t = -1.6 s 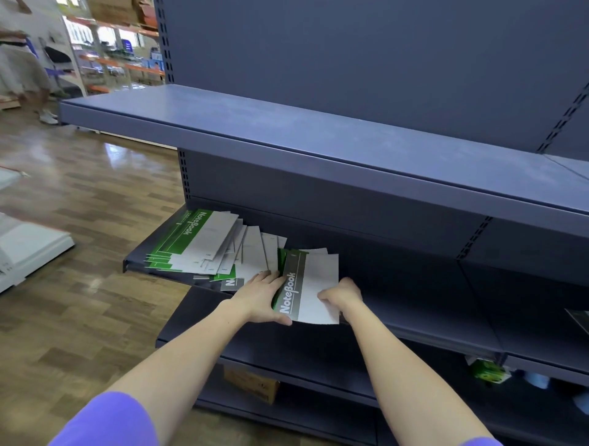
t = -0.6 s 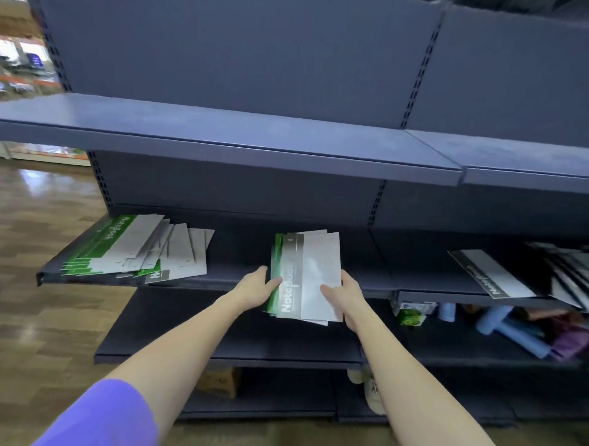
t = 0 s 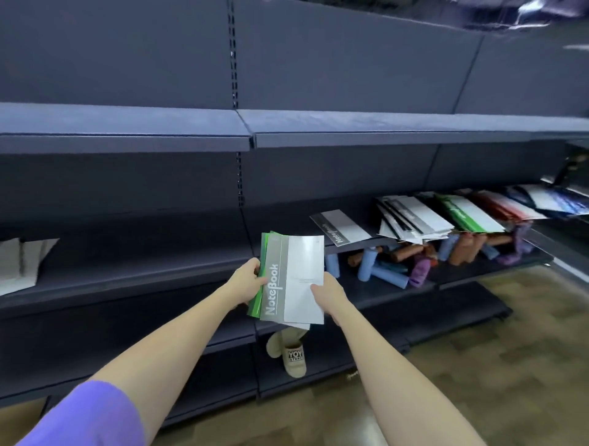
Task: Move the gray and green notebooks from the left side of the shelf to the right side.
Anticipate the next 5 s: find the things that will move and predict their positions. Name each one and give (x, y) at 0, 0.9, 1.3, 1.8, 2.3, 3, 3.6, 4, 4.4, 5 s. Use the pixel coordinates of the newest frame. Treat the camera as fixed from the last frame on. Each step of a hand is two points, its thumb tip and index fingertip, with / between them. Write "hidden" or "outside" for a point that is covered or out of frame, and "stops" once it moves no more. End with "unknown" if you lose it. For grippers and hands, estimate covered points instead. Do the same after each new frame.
gray and white notebook: (293, 279) (410, 220) (420, 214) (418, 212) (427, 219) (426, 214) stops
green and white notebook: (262, 271) (371, 219) (375, 210) (377, 210) (390, 211) (396, 203) (458, 210) (478, 211) (496, 199) hidden
green and white notebook: hidden hidden hidden hidden hidden hidden (408, 218) (429, 214) (436, 210) (452, 221)
left hand: (266, 278)/(262, 276) (356, 208)/(354, 204) (357, 202)/(350, 196) (357, 204)/(347, 196) (369, 204)/(362, 201) (381, 200)/(367, 197) (423, 202)/(416, 197) (445, 198)/(433, 192) (451, 197)/(437, 194) (451, 206)/(446, 199)
right hand: (312, 284)/(306, 280) (430, 225)/(432, 222) (441, 218)/(439, 210) (433, 202)/(422, 192) (417, 214)/(400, 200) (403, 207)/(405, 204) (479, 218)/(477, 210) (492, 214)/(485, 213) (480, 200)/(486, 209) (493, 215)/(491, 209)

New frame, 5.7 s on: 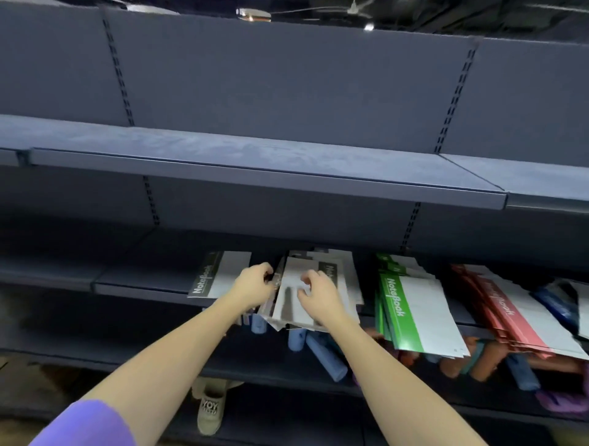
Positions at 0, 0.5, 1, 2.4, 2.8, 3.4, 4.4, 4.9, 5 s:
gray and white notebook: hidden hidden hidden outside outside outside (2, 253) (11, 240) (14, 241)
left hand: (269, 281)/(271, 271) (121, 290)/(128, 277) (3, 285)/(8, 277) outside outside outside outside outside outside
right hand: (301, 288)/(303, 279) (152, 291)/(161, 277) (41, 279)/(53, 265) outside outside outside outside outside (0, 265)/outside

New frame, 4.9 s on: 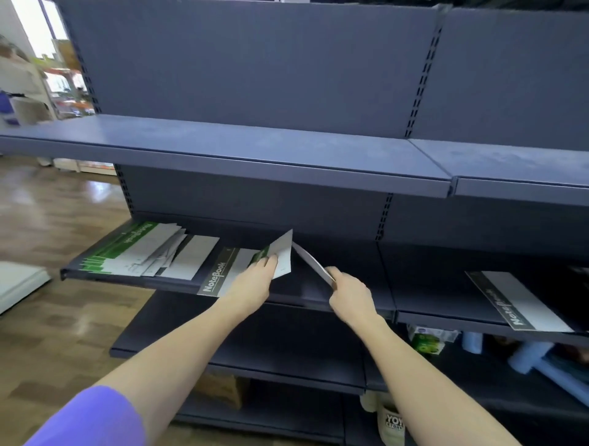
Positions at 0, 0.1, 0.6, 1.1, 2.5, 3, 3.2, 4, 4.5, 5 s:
green and white notebook: (274, 257) (287, 259) (307, 296) (304, 293) (399, 311) (577, 337) outside outside (537, 280) (494, 292)
gray and white notebook: (313, 264) (325, 266) (360, 296) (353, 294) (467, 338) outside outside outside outside (526, 304)
left hand: (255, 283)/(273, 254) (268, 285)/(287, 257) (295, 322)/(313, 310) (315, 317)/(312, 306) (369, 303)/(372, 305) (540, 327)/(539, 329) (578, 328)/(577, 328) (580, 288)/(565, 280) (530, 287)/(511, 280) (488, 295)/(466, 285)
right hand: (341, 292)/(326, 271) (357, 298)/(337, 268) (387, 325)/(368, 309) (368, 317)/(360, 302) (501, 381)/(495, 360) outside outside outside outside (568, 313)/(554, 304)

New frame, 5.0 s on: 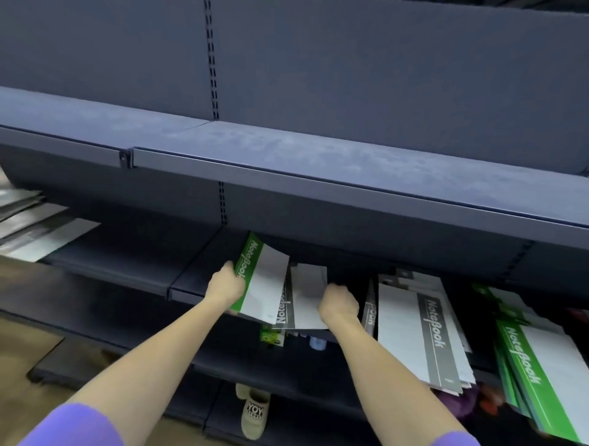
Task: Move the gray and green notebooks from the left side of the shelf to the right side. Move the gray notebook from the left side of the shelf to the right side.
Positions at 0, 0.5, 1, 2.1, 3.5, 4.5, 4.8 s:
green and white notebook: (261, 279) (327, 283) (495, 341) (556, 378) hidden hidden hidden
gray and white notebook: (53, 239) (53, 239) (53, 239) (53, 239) (53, 239) (61, 236) (66, 238)
gray and white notebook: (28, 219) (28, 219) (28, 219) (28, 219) (28, 219) (15, 216) (13, 223)
left hand: (236, 279)/(232, 269) (309, 290)/(306, 281) (455, 335)/(462, 337) (470, 357)/(469, 342) (88, 279)/(93, 264) outside outside
right hand: (331, 308)/(330, 299) (351, 300)/(358, 294) (564, 374)/(554, 360) (548, 395)/(548, 375) (108, 282)/(118, 268) (13, 254)/(36, 241) (16, 253)/(39, 244)

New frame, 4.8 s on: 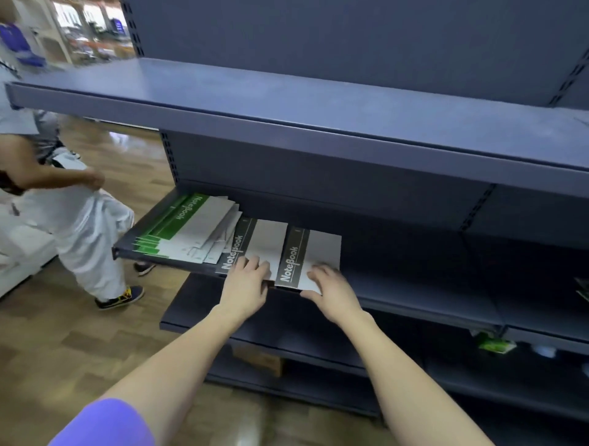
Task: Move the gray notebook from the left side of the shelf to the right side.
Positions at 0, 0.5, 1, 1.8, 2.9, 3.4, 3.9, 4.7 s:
gray and white notebook: (309, 259) (310, 270) (313, 274) (535, 383) outside outside outside outside
gray and white notebook: (256, 246) (256, 257) (248, 258) (468, 357) outside outside outside outside
left hand: (260, 291)/(262, 279) (268, 274)/(262, 270) (270, 285)/(233, 256) (398, 335)/(401, 322) outside outside outside outside
right hand: (301, 290)/(309, 274) (313, 291)/(317, 284) (315, 298)/(352, 292) (553, 414)/(543, 391) outside outside outside outside

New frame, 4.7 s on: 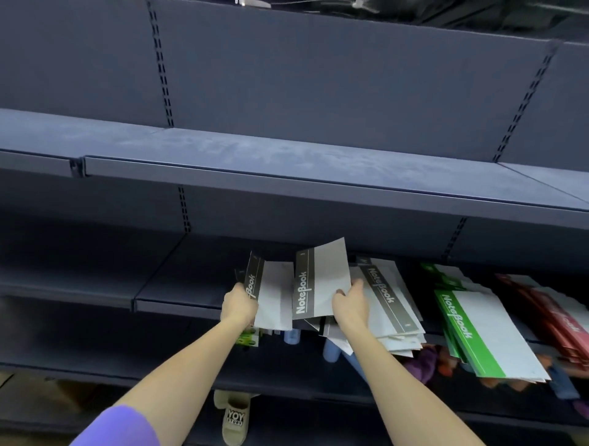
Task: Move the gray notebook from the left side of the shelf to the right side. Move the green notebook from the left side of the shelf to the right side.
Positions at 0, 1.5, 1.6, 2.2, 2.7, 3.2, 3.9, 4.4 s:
gray and white notebook: (322, 279) (271, 288) stops
left hand: (253, 298)/(249, 297) (159, 278)/(159, 263) (140, 278)/(137, 265) outside outside outside outside outside
right hand: (344, 294)/(348, 286) (190, 282)/(198, 270) (166, 282)/(178, 268) outside outside outside outside outside

